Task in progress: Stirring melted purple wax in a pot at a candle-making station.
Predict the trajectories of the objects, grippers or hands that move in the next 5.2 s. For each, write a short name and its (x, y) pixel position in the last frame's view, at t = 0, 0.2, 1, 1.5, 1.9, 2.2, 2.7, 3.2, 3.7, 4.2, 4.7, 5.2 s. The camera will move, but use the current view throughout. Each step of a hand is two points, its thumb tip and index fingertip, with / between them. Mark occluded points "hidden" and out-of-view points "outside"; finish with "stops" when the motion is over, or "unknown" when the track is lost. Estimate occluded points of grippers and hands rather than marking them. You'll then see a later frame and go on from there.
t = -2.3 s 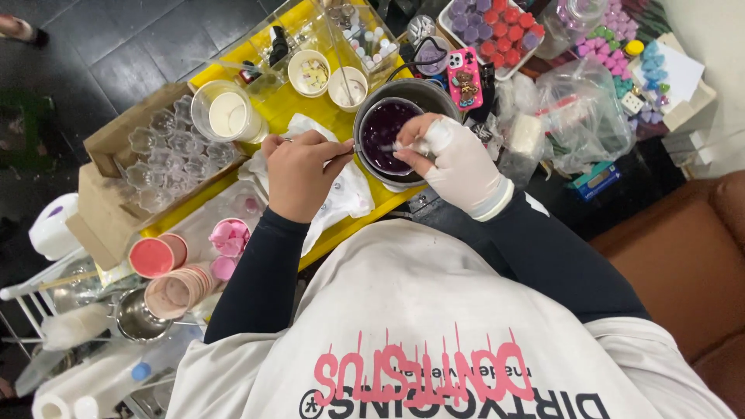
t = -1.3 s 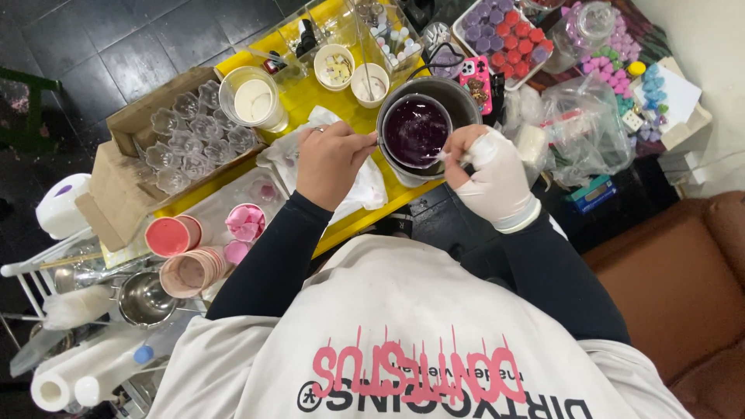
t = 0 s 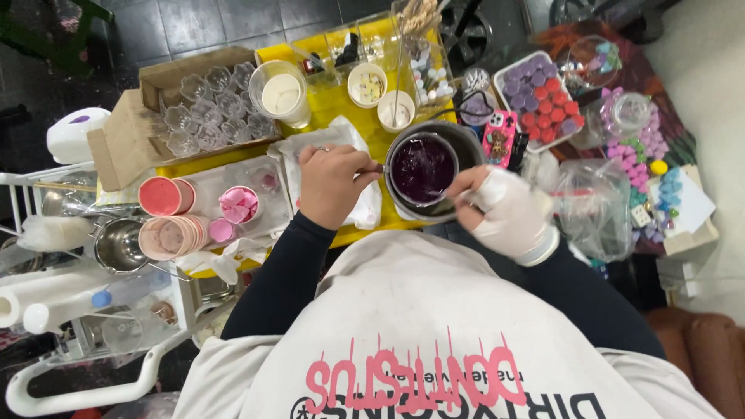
metal stirring spoon with white wrapped handle: (456, 198) (445, 177) (467, 181) (470, 183) (467, 166) (440, 168) (453, 159) (465, 169) (457, 182) (442, 181) (441, 169) (460, 171)
right hand: (462, 205)/(456, 191) (454, 190)/(445, 177) (468, 187)/(462, 179) (470, 185)/(466, 176) (478, 171)/(476, 160) (444, 179)/(443, 168) (459, 167)/(456, 155) (469, 169)/(467, 161) (462, 184)/(456, 177) (447, 186)/(444, 177) (448, 177)/(443, 166) (467, 172)/(465, 162)

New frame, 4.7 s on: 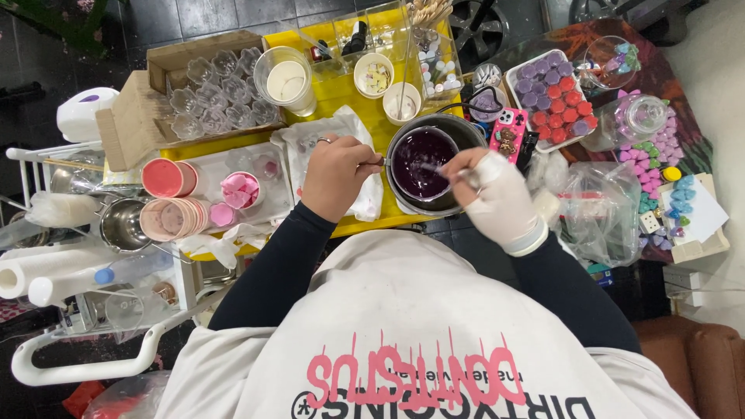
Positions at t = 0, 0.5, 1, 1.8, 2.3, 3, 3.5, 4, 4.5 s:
metal stirring spoon with white wrapped handle: (449, 172) (469, 175) (457, 188) (464, 185) (471, 131) (477, 140) (475, 165) (495, 169) (477, 151)
right hand: (456, 180)/(452, 169) (476, 176)/(474, 166) (457, 192)/(455, 184) (472, 183)/(470, 172) (481, 131)/(493, 119) (488, 127)/(504, 121) (493, 174)/(512, 171) (516, 181)/(536, 177) (505, 135)/(511, 130)

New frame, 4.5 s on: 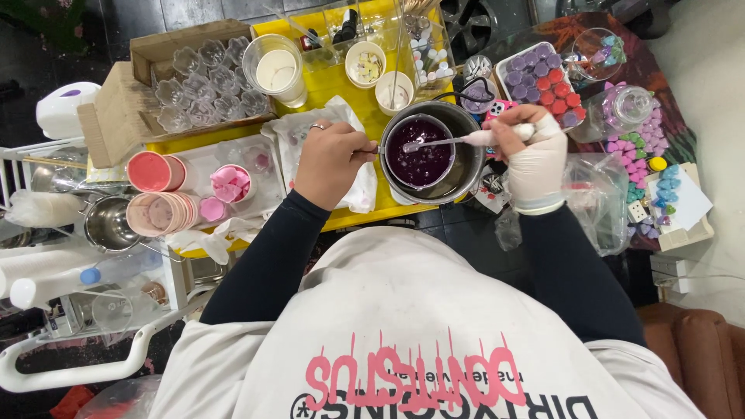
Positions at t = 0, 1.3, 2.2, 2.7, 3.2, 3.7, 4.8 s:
metal stirring spoon with white wrapped handle: (471, 139) (480, 127) (492, 169) (480, 138) (470, 188) (481, 126) (413, 142)
right hand: (499, 121)/(505, 117) (498, 114)/(517, 102) (512, 157)/(521, 150) (495, 134)/(504, 129) (488, 176)/(497, 182) (485, 104)/(497, 104) (409, 153)/(403, 142)

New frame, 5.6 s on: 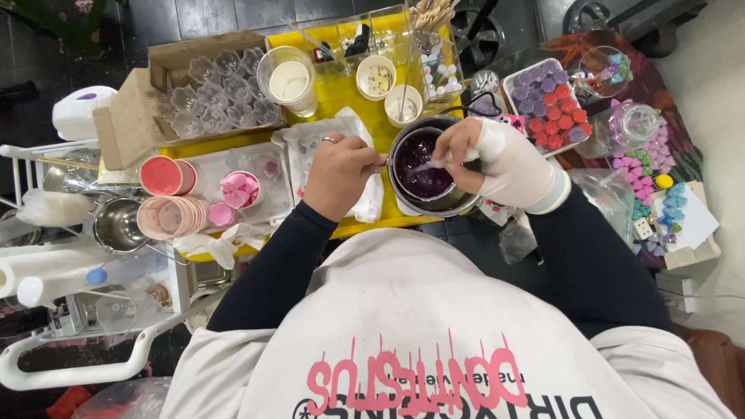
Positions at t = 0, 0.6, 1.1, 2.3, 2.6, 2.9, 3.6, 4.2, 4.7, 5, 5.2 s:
metal stirring spoon with white wrapped handle: (440, 161) (470, 170) (480, 162) (454, 142) (427, 123) (412, 158) (414, 172) (423, 127) (480, 151) (479, 167) (473, 146)
right hand: (450, 172)/(459, 161) (472, 174)/(477, 163) (482, 170)/(484, 161) (452, 144)/(464, 132) (416, 120)/(426, 109) (409, 159)/(405, 154) (415, 172)/(405, 169) (417, 138)/(421, 122) (483, 135)/(498, 134) (473, 154)/(490, 154) (461, 142)/(478, 133)

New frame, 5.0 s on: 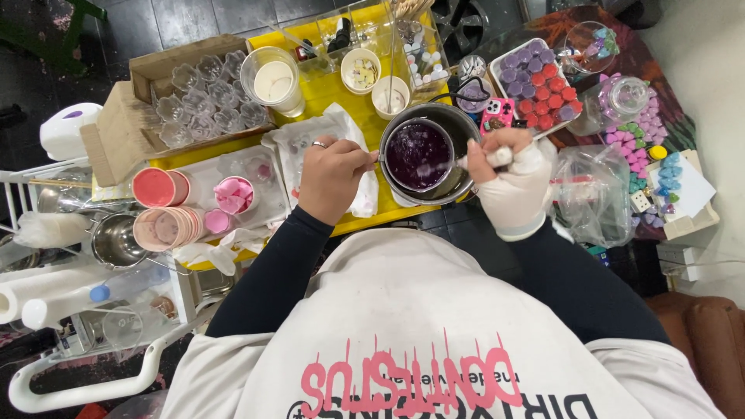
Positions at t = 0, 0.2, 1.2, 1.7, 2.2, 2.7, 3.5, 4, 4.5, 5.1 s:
metal stirring spoon with white wrapped handle: (475, 161) (467, 140) (474, 154) (468, 162) (466, 151) (457, 157) (452, 137) (458, 144) (463, 104) (460, 145)
right hand: (468, 148)/(485, 147) (455, 137)/(471, 126) (471, 143)/(485, 142) (463, 150)/(475, 150) (460, 148)/(472, 148) (453, 160)/(462, 151) (456, 148)/(462, 143) (463, 141)/(475, 134) (475, 99)/(491, 96) (478, 149)/(495, 150)

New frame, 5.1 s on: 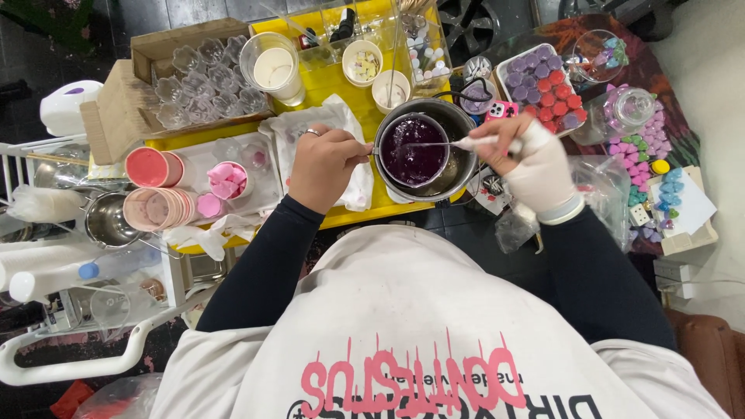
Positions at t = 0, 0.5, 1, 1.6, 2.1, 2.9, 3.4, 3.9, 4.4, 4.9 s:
metal stirring spoon with white wrapped handle: (463, 143) (467, 180) (484, 181) (468, 157) (483, 156) (451, 158) (459, 149) (454, 154) (453, 160) (466, 155)
left hand: (371, 155)/(365, 153) (371, 154)/(365, 154) (370, 157)/(366, 155) (370, 157)/(366, 155) (373, 157)/(368, 155) (372, 156)/(365, 156) (371, 156)/(363, 159) (408, 175)/(413, 143) (410, 178)/(447, 152) (401, 186)/(400, 147)
right hand: (481, 148)/(498, 149) (484, 201)/(486, 207) (509, 199)/(525, 207) (484, 151)/(502, 149) (502, 144)/(523, 146) (466, 178)/(476, 181) (470, 153)/(486, 133) (457, 160)/(480, 144) (449, 171)/(473, 155) (466, 166)/(495, 147)

